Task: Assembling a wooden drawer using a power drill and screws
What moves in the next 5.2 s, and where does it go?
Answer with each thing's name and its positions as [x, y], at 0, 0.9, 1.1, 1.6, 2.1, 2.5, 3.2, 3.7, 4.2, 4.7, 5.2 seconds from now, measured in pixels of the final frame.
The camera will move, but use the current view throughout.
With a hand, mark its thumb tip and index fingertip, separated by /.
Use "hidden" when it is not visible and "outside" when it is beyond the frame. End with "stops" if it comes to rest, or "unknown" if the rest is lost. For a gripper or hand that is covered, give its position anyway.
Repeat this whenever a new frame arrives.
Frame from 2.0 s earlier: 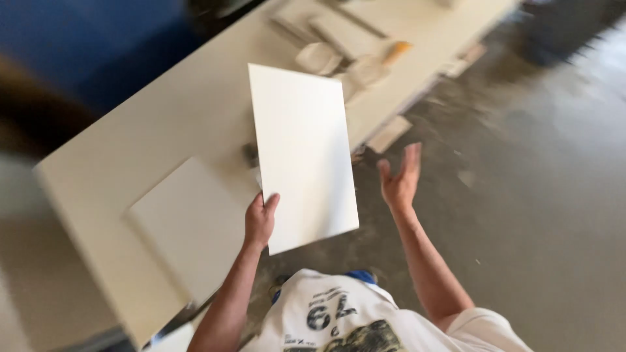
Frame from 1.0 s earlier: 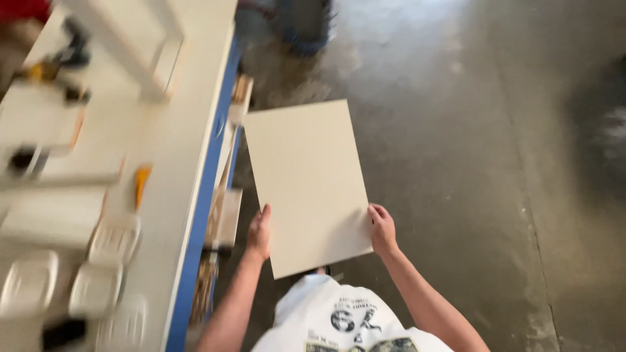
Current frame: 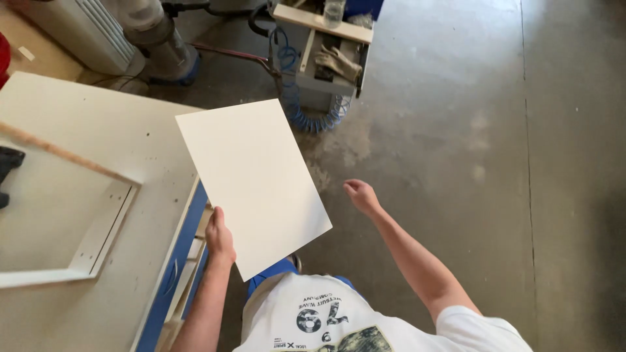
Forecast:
thin white panel with brown back: [254, 184] [247, 63] [253, 60] [259, 36] [234, 34] [188, 6] outside [226, 31] outside [161, 4] [239, 32]
gray work glove: [338, 64] [327, 27] [291, 2] outside outside outside [215, 2] outside [185, 19] [304, 13] [344, 17]
left hand: [219, 204]/[220, 205] [220, 74]/[222, 84] [227, 72]/[231, 83] [232, 55]/[236, 65] [208, 60]/[213, 67] [174, 42]/[178, 49] [175, 34]/[178, 45] [199, 63]/[205, 71] [158, 28]/[175, 35] [150, 34]/[156, 56] [210, 53]/[209, 74]
right hand: [345, 185]/[345, 182] [330, 45]/[329, 42] [301, 33]/[294, 27] outside outside [247, 40]/[241, 21] [223, 50]/[215, 40] outside [198, 66]/[182, 49] [308, 26]/[305, 17] [294, 34]/[285, 4]

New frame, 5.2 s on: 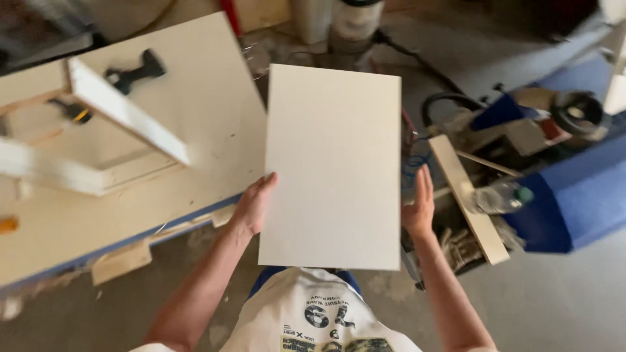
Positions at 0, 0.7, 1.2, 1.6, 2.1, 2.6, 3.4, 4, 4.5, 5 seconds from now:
thin white panel with brown back: [333, 168] [110, 115] outside outside outside outside outside outside [3, 116] [25, 141]
left hand: [275, 171]/[273, 172] [72, 231]/[61, 221] outside outside outside outside outside outside outside outside
right hand: [401, 198]/[417, 174] [214, 143]/[220, 132] unknown

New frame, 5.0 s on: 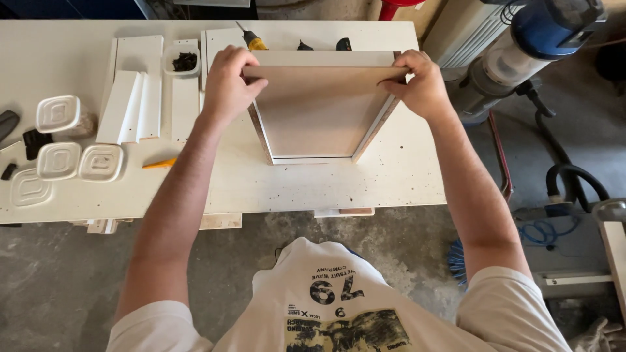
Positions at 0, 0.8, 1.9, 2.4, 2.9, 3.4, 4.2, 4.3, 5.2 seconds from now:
thin white panel with brown back: [321, 110] [315, 115] [337, 108] [346, 79] [312, 104] [304, 111] [312, 102] stops
white wooden drawer frame: [321, 108] [321, 108] [328, 97] [332, 82] [321, 96] stops
left hand: [263, 82]/[252, 68] [282, 77]/[284, 80] [312, 74]/[313, 73] [318, 86]/[321, 71] [259, 75]/[238, 43] [253, 86]/[233, 48] [236, 188]/[228, 175] [195, 171]/[204, 162] [142, 136]/[142, 146]
right hand: [385, 85]/[396, 74] [370, 77]/[366, 78] [335, 54]/[325, 59] [364, 36]/[355, 41] [396, 80]/[402, 69] [391, 75]/[401, 60] [216, 166]/[210, 177] [199, 178]/[185, 170] [250, 56]/[262, 39]

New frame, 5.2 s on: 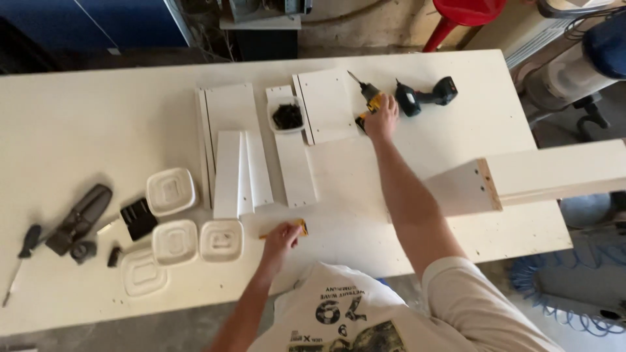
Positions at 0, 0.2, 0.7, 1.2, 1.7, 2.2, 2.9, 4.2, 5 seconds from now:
yellow and black cordless drill: [373, 103] [374, 106] [375, 132] [349, 222] [354, 259] [362, 269] [341, 260] [291, 267] [373, 278]
short dark drill bit: [354, 77] [356, 79] [379, 100] [324, 198] [322, 236] [318, 283] hidden [257, 227] [257, 227]
long silver screwdriver bit: [108, 226] [108, 226] [108, 226] [108, 226] [108, 226] [108, 226] [108, 226] [200, 232] [315, 257]
left hand: [299, 226]/[297, 235] [285, 220]/[285, 229] [295, 198]/[294, 206] [321, 215]/[317, 201] [331, 268]/[325, 257] [333, 286]/[329, 284] [271, 220]/[272, 224] [195, 238]/[204, 229] [318, 258]/[321, 255]
right hand: [367, 112]/[382, 94] [370, 109]/[386, 93] [370, 139]/[390, 129] [349, 238]/[357, 213] [362, 270]/[352, 247] [356, 286]/[354, 276] [328, 267]/[332, 277] [277, 273]/[284, 269] [349, 276]/[352, 272]

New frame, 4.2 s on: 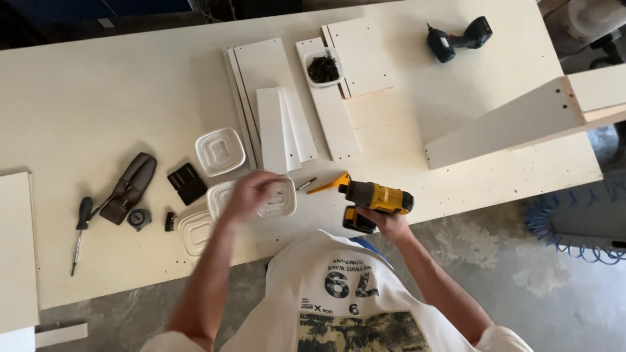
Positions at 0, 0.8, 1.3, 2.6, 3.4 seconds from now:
yellow and black cordless drill: [378, 198] [467, 200] [491, 202] [417, 174] [416, 178]
long silver screwdriver bit: [277, 179] [412, 184] [447, 189] [400, 140] [396, 142]
left hand: [269, 187]/[276, 177] [400, 189]/[401, 187] [442, 200]/[440, 184] [242, 226]/[239, 225] [212, 213]/[210, 205]
right hand: [353, 211]/[359, 207] [424, 207]/[425, 203] [447, 210]/[450, 205] [402, 180]/[405, 178] [298, 211]/[301, 208]

